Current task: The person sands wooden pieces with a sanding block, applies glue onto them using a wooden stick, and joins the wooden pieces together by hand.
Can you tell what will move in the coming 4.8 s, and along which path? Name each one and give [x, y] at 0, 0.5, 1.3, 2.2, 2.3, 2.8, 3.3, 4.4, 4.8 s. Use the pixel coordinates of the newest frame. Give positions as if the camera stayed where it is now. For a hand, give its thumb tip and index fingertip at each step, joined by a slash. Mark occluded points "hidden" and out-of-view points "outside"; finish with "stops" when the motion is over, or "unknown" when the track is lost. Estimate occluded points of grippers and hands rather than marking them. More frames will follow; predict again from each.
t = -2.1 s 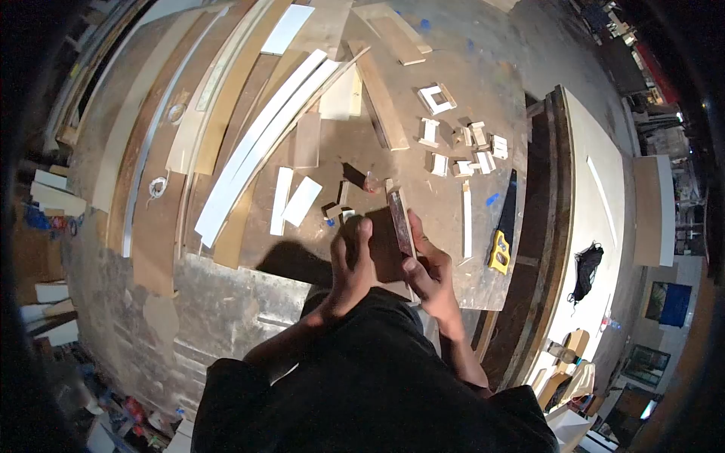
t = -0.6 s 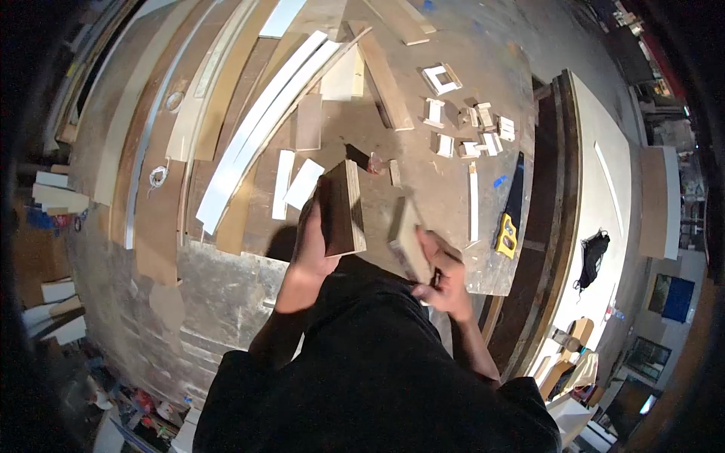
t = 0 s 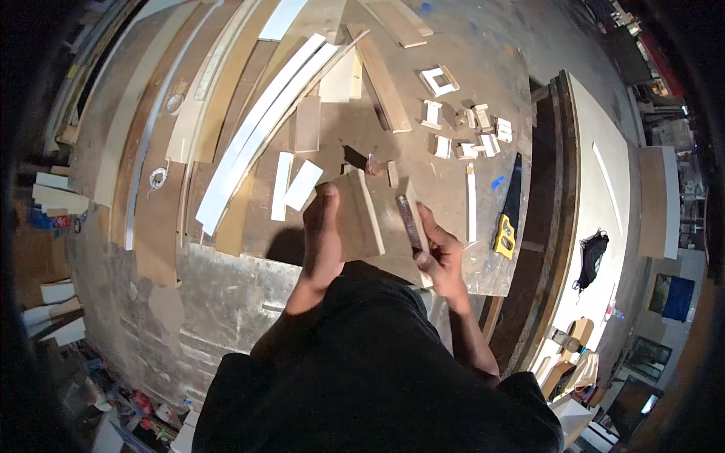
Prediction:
small plywood block: [356, 215] [360, 203] [381, 204] [346, 206] [365, 223] [363, 238] [366, 238] [389, 205] [336, 183]
wooden sanding block: [413, 226] [402, 222] [423, 224] [415, 243] [438, 222] [403, 241] [412, 239] [413, 225] [428, 244]
left hand: [330, 188]/[350, 190] [345, 184]/[351, 190] [387, 208]/[369, 191] [345, 197]/[335, 189] [357, 215]/[351, 208] [351, 212]/[347, 222] [357, 215]/[354, 216] [363, 202]/[396, 180] [290, 170]/[333, 141]
right hand: [406, 253]/[414, 211] [409, 246]/[415, 207] [423, 242]/[405, 243] [421, 261]/[417, 226] [432, 247]/[432, 212] [419, 274]/[418, 225] [416, 279]/[427, 221] [408, 265]/[428, 218] [421, 270]/[437, 232]

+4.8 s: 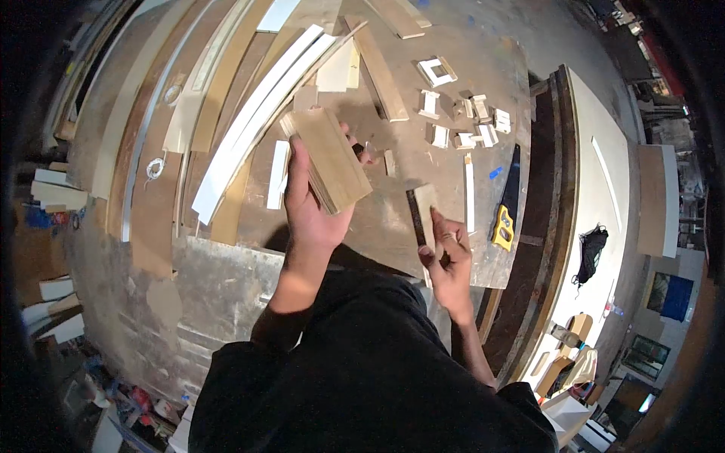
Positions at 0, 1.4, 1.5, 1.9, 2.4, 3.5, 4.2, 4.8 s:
small plywood block: [328, 159] [343, 171] [362, 189] [388, 206] [387, 232] [410, 278] [382, 292] [389, 288]
wooden sanding block: [424, 226] [437, 220] [423, 222] [437, 234] [444, 240] [447, 244] [439, 240] [428, 234]
left hand: [281, 144]/[326, 118] [350, 186]/[327, 153] [378, 210]/[348, 166] [383, 224]/[363, 191] [401, 251]/[389, 224] [400, 278]/[399, 246] [372, 272]/[399, 243] [374, 280]/[382, 251]
right hand: [417, 254]/[433, 214] [417, 270]/[444, 207] [422, 272]/[444, 206] [432, 272]/[443, 225] [446, 300]/[461, 233] [458, 297]/[463, 237] [448, 300]/[446, 231] [446, 286]/[443, 221]

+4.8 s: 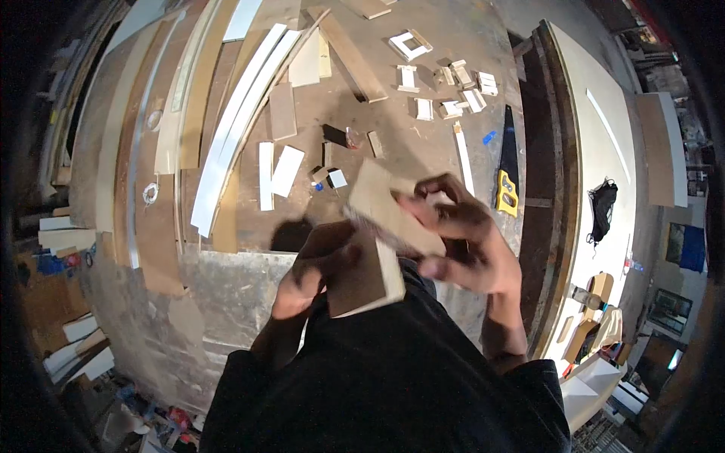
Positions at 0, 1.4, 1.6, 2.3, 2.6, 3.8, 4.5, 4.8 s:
small plywood block: [365, 275] [334, 256] [332, 259] [338, 270] [349, 279] [353, 277] [346, 272] [363, 280]
wooden sanding block: [392, 212] [396, 222] [405, 217] [423, 204] [392, 220] [390, 211] [387, 211] [376, 206]
left hand: [345, 269]/[356, 236] [294, 231]/[312, 221] [299, 235]/[322, 218] [312, 270]/[319, 221] [325, 278]/[346, 218] [342, 245]/[353, 217] [328, 252]/[338, 223] [330, 256]/[340, 227]
right hand: [422, 266]/[406, 195] [414, 263]/[400, 207] [419, 283]/[405, 196] [436, 260]/[423, 192] [433, 300]/[396, 210] [432, 288]/[402, 212] [413, 277]/[383, 198] [414, 277]/[386, 194]

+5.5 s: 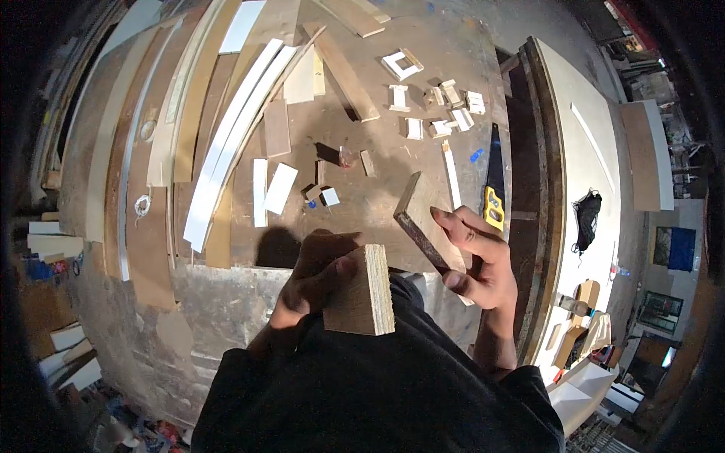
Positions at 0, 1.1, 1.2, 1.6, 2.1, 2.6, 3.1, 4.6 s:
small plywood block: [359, 291] [383, 304] [379, 312] [383, 269] [382, 211] [371, 200] [364, 202] [375, 228]
wooden sanding block: [429, 230] [430, 251] [407, 259] [420, 242] [455, 233] [430, 230] [455, 226] [419, 213]
left hand: [346, 268]/[349, 243] [388, 307]/[363, 285] [389, 301]/[360, 284] [382, 257]/[364, 259] [352, 218]/[374, 210] [360, 221]/[374, 214] [365, 221]/[374, 216] [374, 230]/[368, 224]
right hand: [445, 282]/[437, 216] [440, 325]/[437, 252] [426, 323]/[421, 255] [429, 290]/[426, 239] [456, 272]/[458, 218] [414, 280]/[443, 229] [430, 253]/[456, 228] [415, 212]/[430, 199]

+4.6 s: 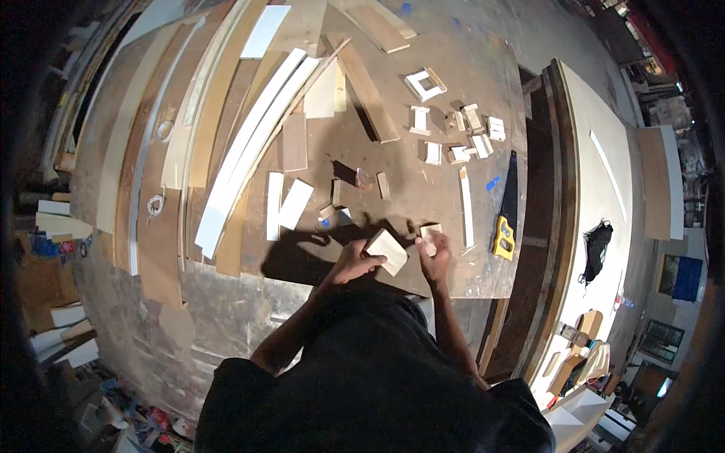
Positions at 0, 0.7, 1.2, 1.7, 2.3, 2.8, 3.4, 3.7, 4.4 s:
small plywood block: [386, 251] [423, 202] [423, 202] [423, 202] [423, 202] [431, 209] [496, 244] [499, 245] [523, 271]
wooden sanding block: [431, 238] [431, 255] [431, 255] [431, 255] [431, 255] [431, 255] [431, 255] [431, 255] hidden
thin rectangular pale board: [319, 94] [319, 94] [318, 86] [342, 77] [506, 212] [511, 229] [532, 225] [549, 231] [596, 239]
left hand: [384, 258]/[379, 250] [237, 200]/[223, 197] [232, 191]/[220, 193] [238, 192]/[228, 197] [417, 229]/[425, 209] [430, 223]/[429, 191] [501, 257]/[495, 219] [505, 246]/[500, 229] [524, 264]/[524, 253]
right hand: [427, 241]/[443, 231] [420, 181]/[424, 173] [325, 107]/[337, 109] [357, 94]/[363, 103] [490, 256]/[483, 254] [518, 271]/[510, 269] [551, 257]/[546, 255] [562, 255]/[556, 254] [556, 275]/[559, 243]

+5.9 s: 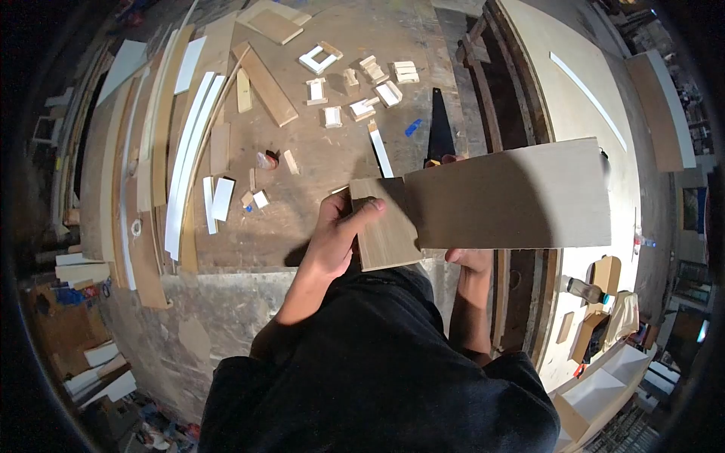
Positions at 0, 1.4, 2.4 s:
small plywood block: [383, 223] [369, 158] [364, 170]
thin rectangular pale board: [507, 197] [439, 177] [434, 184]
left hand: [377, 201]/[379, 196] [367, 143]/[364, 139] [364, 153]/[362, 154]
right hand: [449, 262]/[467, 162] [490, 230]/[426, 197] [493, 219]/[427, 197]

